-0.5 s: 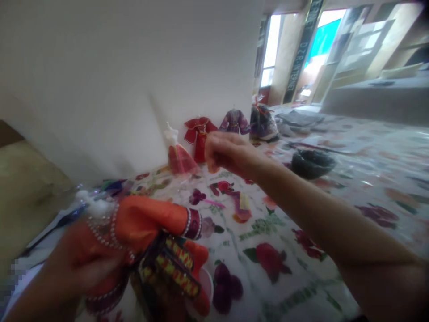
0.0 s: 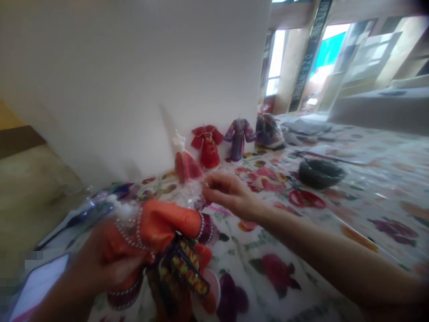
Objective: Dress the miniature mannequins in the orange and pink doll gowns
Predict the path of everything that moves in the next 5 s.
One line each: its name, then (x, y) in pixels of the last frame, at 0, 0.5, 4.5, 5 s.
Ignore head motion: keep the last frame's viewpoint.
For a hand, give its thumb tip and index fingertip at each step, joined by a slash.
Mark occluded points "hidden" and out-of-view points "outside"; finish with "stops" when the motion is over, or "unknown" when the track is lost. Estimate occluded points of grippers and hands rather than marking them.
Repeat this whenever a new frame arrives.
miniature mannequin in orange gown: hidden (163, 257) hidden (174, 251)
clear plastic bag: (186, 192) (213, 178) (202, 192) (190, 183)
right hand: (203, 192)/(211, 197) (232, 161)/(239, 173) (220, 193)/(209, 189) (215, 178)/(208, 184)

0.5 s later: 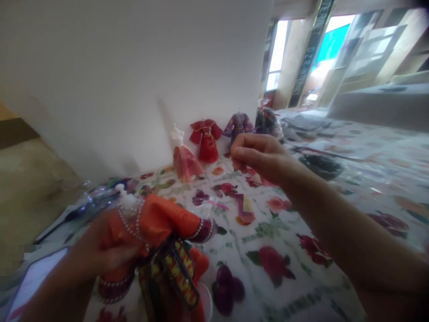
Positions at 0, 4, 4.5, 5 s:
miniature mannequin in orange gown: (161, 250) hidden (172, 245) (172, 242)
clear plastic bag: (211, 172) (200, 187) (188, 178) (182, 178)
right hand: (230, 155)/(237, 167) (218, 188)/(207, 184) (214, 172)/(206, 179) (210, 181)/(199, 176)

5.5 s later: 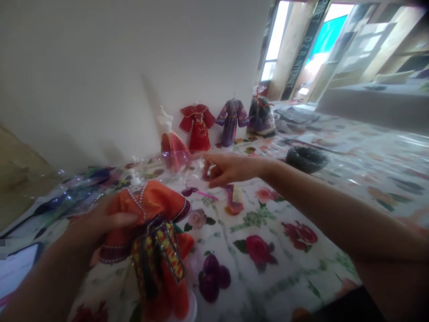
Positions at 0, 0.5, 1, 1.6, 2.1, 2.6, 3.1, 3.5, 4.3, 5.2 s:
miniature mannequin in orange gown: (156, 234) (148, 231) (134, 232) (133, 240) (132, 240) (123, 226) (109, 231) (84, 226) (81, 217) (136, 218)
clear plastic bag: (176, 166) (170, 149) (138, 171) (124, 167) (111, 164) (137, 163) (132, 162) (121, 117) (98, 156) hidden
left hand: (144, 216)/(149, 198) (132, 215)/(144, 195) (124, 217)/(136, 195) (124, 223)/(139, 197) (121, 224)/(136, 200) (108, 212)/(112, 197) (99, 215)/(110, 200) (77, 209)/(90, 191) (81, 208)/(84, 193) (125, 196)/(131, 185)
right hand: (210, 187)/(189, 162) (209, 156)/(179, 133) (184, 171)/(148, 176) (158, 164)/(129, 165) (153, 157)/(130, 160) (201, 218)/(200, 229) (138, 178)/(138, 167) (124, 117)/(130, 118) (101, 141)/(107, 140) (132, 206)/(133, 167)

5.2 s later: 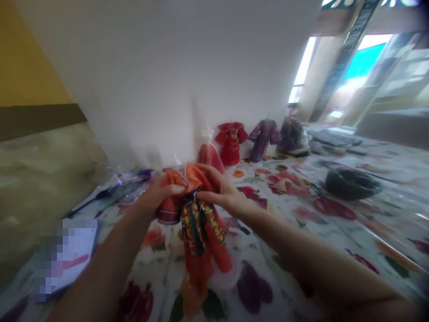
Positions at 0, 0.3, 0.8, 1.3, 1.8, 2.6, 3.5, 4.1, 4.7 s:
miniature mannequin in orange gown: (194, 207) (195, 209) (193, 205) (199, 213) (194, 209) (199, 213) (201, 219) stops
small cream-colored stick: hidden hidden hidden hidden hidden (229, 226) (212, 200) stops
left hand: (187, 188)/(189, 181) (189, 189)/(190, 182) (187, 187)/(188, 179) (193, 198)/(198, 184) (189, 196)/(191, 185) (194, 201)/(195, 189) (198, 205)/(200, 186) (198, 203)/(199, 187) (205, 204)/(204, 187)
right hand: (196, 195)/(193, 166) (193, 198)/(192, 169) (203, 194)/(200, 167) (206, 197)/(196, 180) (223, 171)/(217, 163) (237, 232)/(235, 236) (218, 203)/(213, 204) stops

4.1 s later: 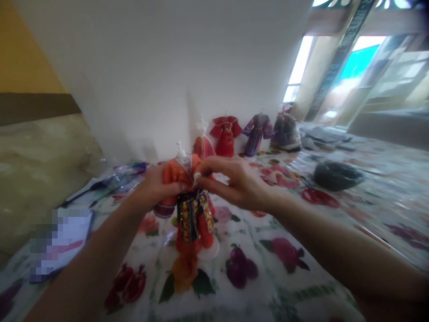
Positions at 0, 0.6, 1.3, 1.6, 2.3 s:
small cream-colored stick: (197, 179) (199, 178) (194, 178) (209, 173) (211, 170)
right hand: (201, 181)/(198, 181) (202, 181)/(201, 181) (196, 182)/(198, 184) (212, 176)/(210, 176) (214, 172)/(213, 173)

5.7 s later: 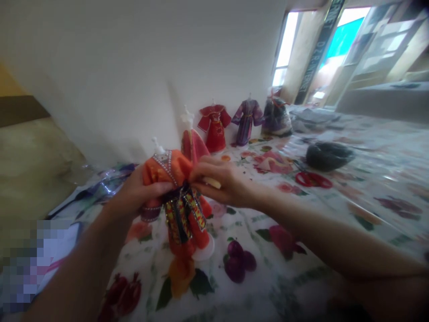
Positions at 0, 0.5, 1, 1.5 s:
small cream-colored stick: (212, 182) (206, 189) (205, 177) (206, 186)
right hand: (197, 185)/(195, 187) (189, 185)/(183, 185) (197, 184)/(196, 187) (191, 186)/(187, 186)

